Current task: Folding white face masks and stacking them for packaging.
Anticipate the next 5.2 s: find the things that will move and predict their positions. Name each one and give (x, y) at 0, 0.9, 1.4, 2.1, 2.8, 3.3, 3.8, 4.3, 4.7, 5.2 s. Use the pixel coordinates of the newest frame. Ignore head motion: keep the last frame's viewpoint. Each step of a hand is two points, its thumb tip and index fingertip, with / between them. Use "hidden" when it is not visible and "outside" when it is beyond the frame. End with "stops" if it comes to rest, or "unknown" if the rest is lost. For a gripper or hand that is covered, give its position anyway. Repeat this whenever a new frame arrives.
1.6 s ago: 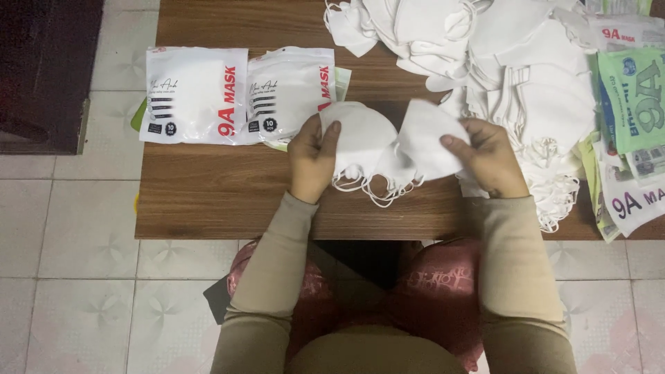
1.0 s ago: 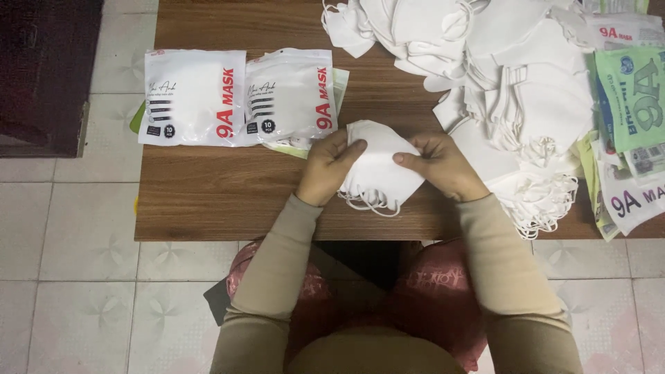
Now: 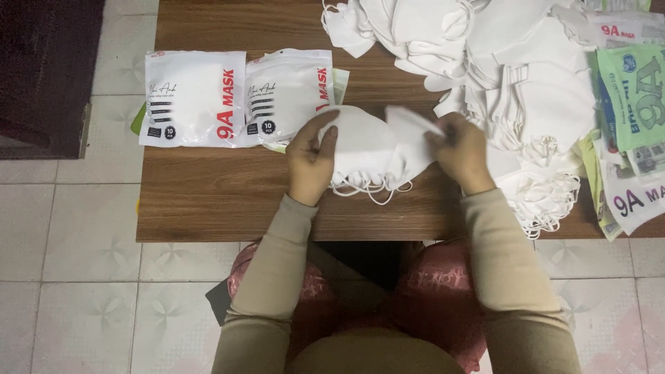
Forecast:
stack of folded white face masks: (359, 145) (370, 155) (376, 151) (358, 147) (356, 153) (366, 160) (363, 159) (365, 166) (375, 166) (395, 159)
left hand: (332, 128)/(335, 112) (342, 134)/(343, 131) (347, 124)/(351, 125) (329, 130)/(331, 119) (338, 134)/(340, 125) (340, 138)/(342, 133) (338, 140)/(344, 132) (347, 139)/(354, 136) (350, 141)/(352, 139) (380, 134)/(374, 132)
right hand: (428, 136)/(436, 128) (408, 144)/(412, 139) (433, 201)/(429, 193) (418, 143)/(420, 136) (444, 111)/(454, 100) (384, 149)/(388, 134) (394, 148)/(405, 140) (410, 146)/(419, 131) (448, 114)/(454, 103) (519, 135)/(520, 127)

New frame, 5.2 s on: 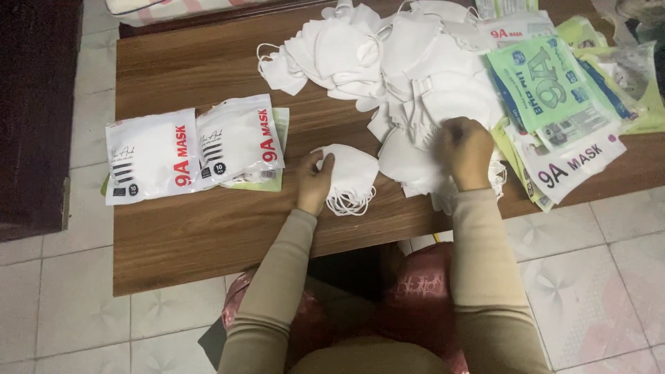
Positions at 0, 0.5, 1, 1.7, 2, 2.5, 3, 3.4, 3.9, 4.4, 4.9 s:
stack of folded white face masks: (351, 175) (339, 168) (330, 173) (286, 160) (290, 160) (313, 170) (303, 167) (291, 161) (279, 156) (316, 173) (291, 162)
left hand: (333, 155)/(329, 155) (327, 158)/(338, 159) (302, 159)/(308, 154) (260, 154)/(251, 144) (261, 153)/(257, 144) (283, 157)/(285, 149) (281, 158)/(279, 146) (266, 153)/(263, 146) (261, 152)/(256, 143) (294, 159)/(291, 150) (267, 155)/(261, 143)
right hand: (448, 134)/(446, 127) (343, 179)/(341, 173) (337, 160)/(348, 134) (351, 170)/(359, 144) (356, 169)/(361, 156) (347, 152)/(349, 145) (348, 148)/(352, 139) (348, 172)/(356, 156) (365, 145)/(371, 136) (329, 167)/(337, 154) (349, 173)/(356, 153)

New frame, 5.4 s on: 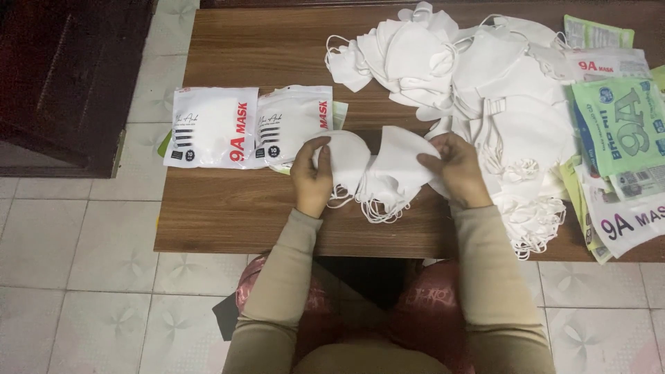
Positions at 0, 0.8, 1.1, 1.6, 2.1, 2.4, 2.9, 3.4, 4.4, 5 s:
stack of folded white face masks: (345, 158) (366, 174) (352, 161) (348, 158) (363, 176) (356, 164) (351, 161) (346, 161) (362, 180) (369, 182)
left hand: (325, 148)/(329, 139) (349, 157)/(340, 134) (332, 150)/(332, 138) (326, 146)/(328, 137) (352, 154)/(347, 142) (335, 151)/(327, 132) (330, 148)/(330, 138) (325, 148)/(328, 137) (335, 149)/(348, 149) (340, 149)/(354, 161)
right hand: (415, 159)/(424, 148) (386, 171)/(392, 154) (393, 180)/(405, 154) (414, 155)/(418, 150) (368, 175)/(378, 159) (398, 165)/(405, 153) (396, 177)/(402, 162) (409, 162)/(415, 153) (401, 155)/(404, 149) (381, 167)/(384, 161)

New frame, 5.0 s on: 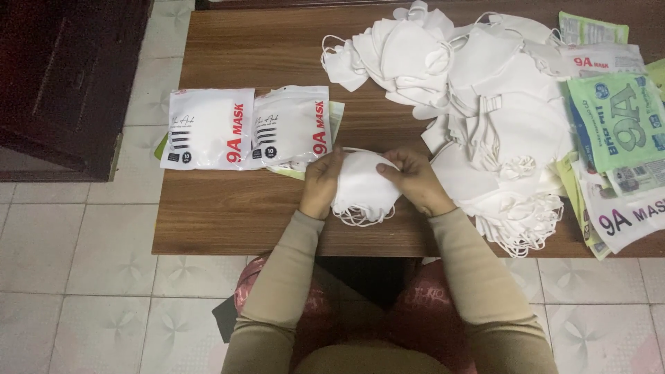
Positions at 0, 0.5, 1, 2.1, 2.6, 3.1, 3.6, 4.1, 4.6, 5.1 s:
stack of folded white face masks: (366, 181) (346, 166) (343, 164) (383, 170) (395, 172) (390, 174) (387, 172) (376, 172) (335, 149) (335, 154)
small bunch of white face masks: (384, 190) (384, 190) (384, 190) (384, 190) (384, 190) (384, 190) (384, 190) (384, 190) (384, 190) (383, 172)
left hand: (336, 148)/(350, 160) (321, 148)/(322, 135) (318, 147)/(323, 135) (358, 150)/(364, 151) (358, 155)/(366, 155) (364, 158)/(368, 155) (350, 152)/(356, 150) (346, 151)/(355, 152) (300, 141)/(300, 133) (299, 144)/(291, 126)
right hand: (377, 166)/(381, 160) (389, 167)/(401, 153) (403, 164)/(415, 152) (417, 152)/(422, 145) (430, 147)/(432, 141) (410, 152)/(413, 147) (417, 147)/(419, 144) (396, 151)/(397, 154) (389, 160)/(397, 146) (404, 166)/(410, 155)

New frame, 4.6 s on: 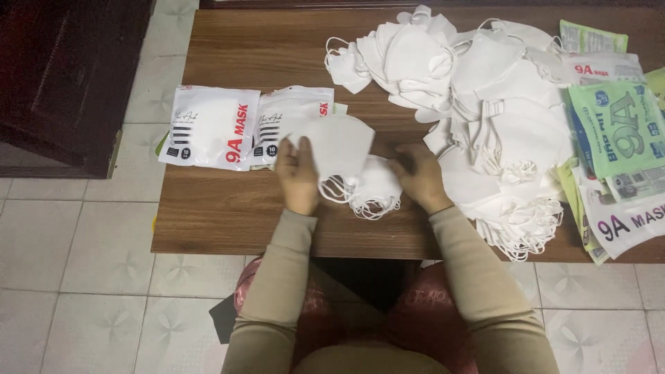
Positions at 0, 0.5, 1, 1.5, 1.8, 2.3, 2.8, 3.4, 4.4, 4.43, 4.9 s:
stack of folded white face masks: (337, 150) (337, 154) (344, 156) (360, 164) (371, 170) (353, 160) (350, 157) (370, 169) (345, 154) stops
small bunch of white face masks: (376, 185) (387, 173) (400, 164) (401, 170) (396, 165) (396, 165) (396, 165) (396, 165) (396, 165) (396, 165) (406, 158)
left hand: (302, 141)/(302, 133) (302, 144)/(294, 126) (315, 144)/(313, 126) (337, 151)/(334, 133) (354, 158)/(344, 140) (329, 149)/(333, 138) (323, 147)/(327, 137) (353, 157)/(349, 143) (318, 146)/(316, 134) (319, 146)/(317, 134) (323, 147)/(325, 138)
right hand: (390, 162)/(397, 148) (404, 168)/(410, 157) (429, 154)/(430, 149) (415, 151)/(418, 145) (391, 156)/(395, 153) (402, 169)/(417, 145) (416, 156)/(422, 150) (402, 158)/(402, 156) (402, 172)/(415, 154) (402, 172)/(415, 156) (420, 155)/(431, 143)

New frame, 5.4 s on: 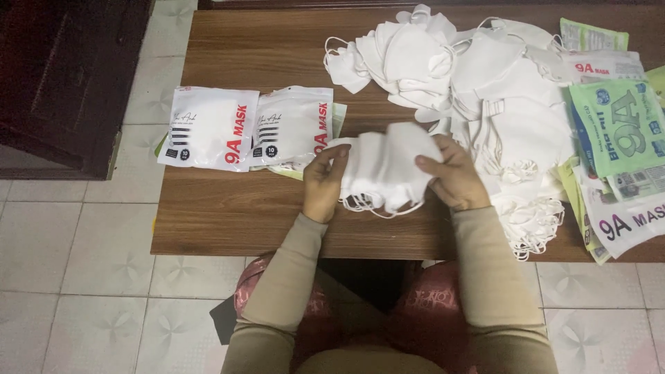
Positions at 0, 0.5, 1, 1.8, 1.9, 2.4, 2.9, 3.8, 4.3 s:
stack of folded white face masks: (359, 170) (355, 173) (367, 178) (345, 160) (343, 157) (338, 155) (372, 175) (372, 178) (341, 156)
left hand: (343, 151)/(348, 146) (343, 154)/(334, 132) (345, 151)/(348, 146) (314, 145)/(314, 133) (315, 146)/(311, 132) (316, 150)/(319, 139) (345, 152)/(349, 149) (350, 159)/(345, 155) (315, 147)/(291, 120)
right hand: (420, 163)/(429, 149) (408, 150)/(414, 142) (374, 174)/(381, 164) (396, 171)/(409, 153) (397, 171)/(410, 153) (416, 156)/(422, 145) (393, 167)/(390, 162) (386, 166)/(385, 163) (400, 165)/(415, 145)

